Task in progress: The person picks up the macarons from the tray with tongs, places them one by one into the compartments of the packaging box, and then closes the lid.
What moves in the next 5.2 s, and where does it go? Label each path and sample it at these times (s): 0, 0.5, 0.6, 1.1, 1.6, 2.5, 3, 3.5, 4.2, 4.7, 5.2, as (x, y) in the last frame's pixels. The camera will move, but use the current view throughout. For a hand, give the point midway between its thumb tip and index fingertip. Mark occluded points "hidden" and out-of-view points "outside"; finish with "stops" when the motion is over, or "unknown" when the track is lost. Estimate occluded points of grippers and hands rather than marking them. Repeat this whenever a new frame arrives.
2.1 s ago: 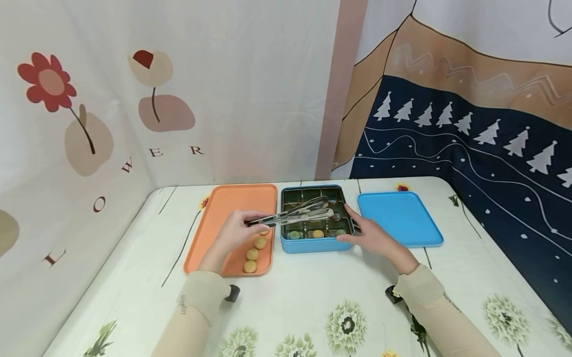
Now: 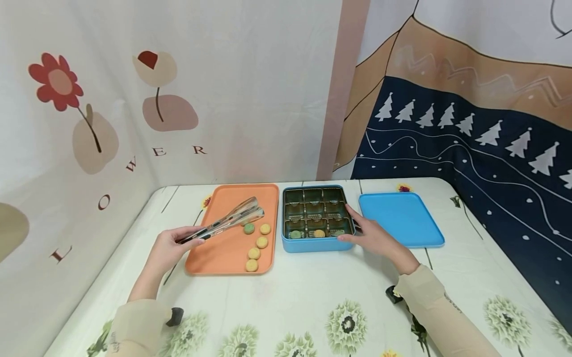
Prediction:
metal tongs: (223, 223) (221, 229) (221, 230) (219, 234) (219, 237) (216, 233) (216, 230) (218, 226) (225, 220) (233, 218) (240, 215)
green macaron: (249, 228) (249, 228) (249, 228) (249, 228) (249, 228) (248, 223) (248, 219) (249, 213) (256, 209) (263, 207) (270, 205)
left hand: (195, 234) (193, 240) (193, 240) (193, 244) (193, 247) (189, 245) (190, 242) (192, 237) (197, 232) (204, 229) (211, 226)

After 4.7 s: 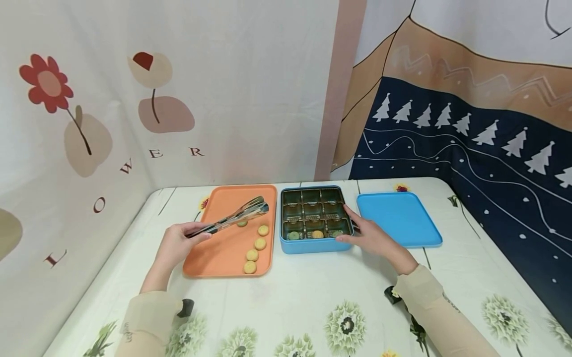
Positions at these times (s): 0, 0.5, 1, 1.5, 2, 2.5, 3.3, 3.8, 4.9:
metal tongs: (231, 219) (238, 216) (243, 215) (248, 216) (253, 216) (256, 216) (258, 215) (247, 215) (228, 222)
green macaron: (261, 208) (268, 206) (273, 205) (279, 205) (283, 206) (287, 208) (293, 220) stops
left hand: (202, 231) (209, 228) (214, 227) (221, 226) (226, 225) (229, 226) (230, 226) (221, 225) (201, 232)

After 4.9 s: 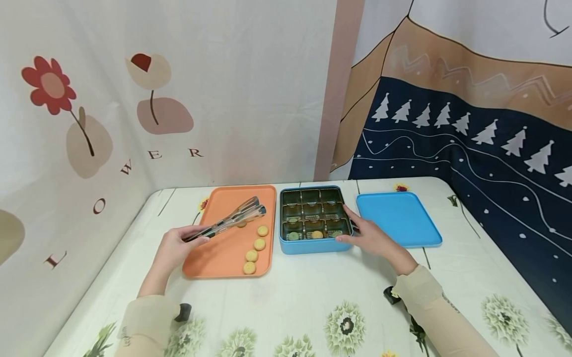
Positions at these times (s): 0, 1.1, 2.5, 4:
metal tongs: (227, 223) (217, 227) (214, 233) (231, 216)
green macaron: (242, 223) (242, 223) (242, 221) (259, 204)
left hand: (200, 233) (189, 238) (187, 245) (203, 227)

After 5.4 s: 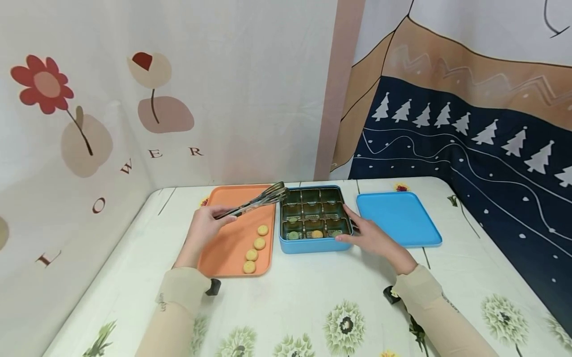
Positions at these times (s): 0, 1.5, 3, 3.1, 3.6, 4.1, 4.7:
metal tongs: (252, 203) (261, 206) (236, 218) (234, 219) (231, 225) (229, 230) (229, 235)
green macaron: (278, 192) (287, 196) (293, 209) stops
left hand: (227, 213) (237, 214) (209, 228) (208, 229) (203, 237) (201, 242) (202, 246)

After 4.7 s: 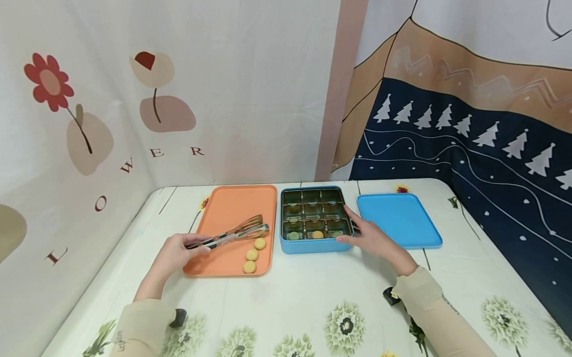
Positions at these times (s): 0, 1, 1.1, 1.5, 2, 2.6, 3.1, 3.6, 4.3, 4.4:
metal tongs: (230, 235) (227, 232) (227, 231) (227, 226) (233, 218) (246, 213) (254, 211) (263, 210) (274, 212) (275, 212)
yellow macaron: (262, 230) (258, 222) (258, 221) (259, 215) (265, 206) (276, 202) (286, 200) (295, 200) (306, 204) (307, 205)
left hand: (202, 246) (200, 244) (199, 243) (200, 239) (206, 230) (218, 223) (228, 220) (237, 219) (249, 220) (250, 220)

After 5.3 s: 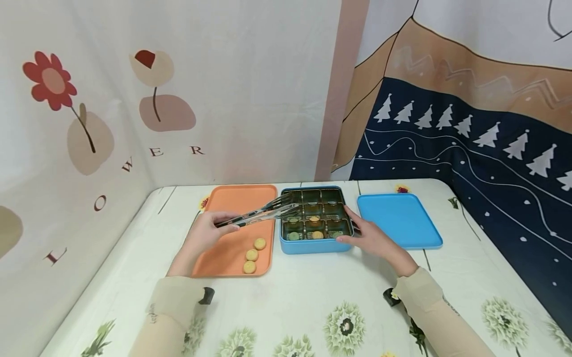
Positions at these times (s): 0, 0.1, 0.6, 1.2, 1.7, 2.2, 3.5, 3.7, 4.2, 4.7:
metal tongs: (259, 213) (255, 214) (240, 224) (231, 235) (229, 244) (230, 242) (230, 227) (234, 221) (248, 209) (265, 200)
yellow macaron: (259, 243) (259, 243) (259, 243) (259, 243) (259, 243) (261, 237) (263, 217) (267, 210) (278, 199) (294, 189)
left hand: (231, 222) (227, 224) (210, 232) (203, 243) (202, 250) (201, 250) (201, 238) (206, 232) (220, 219) (239, 209)

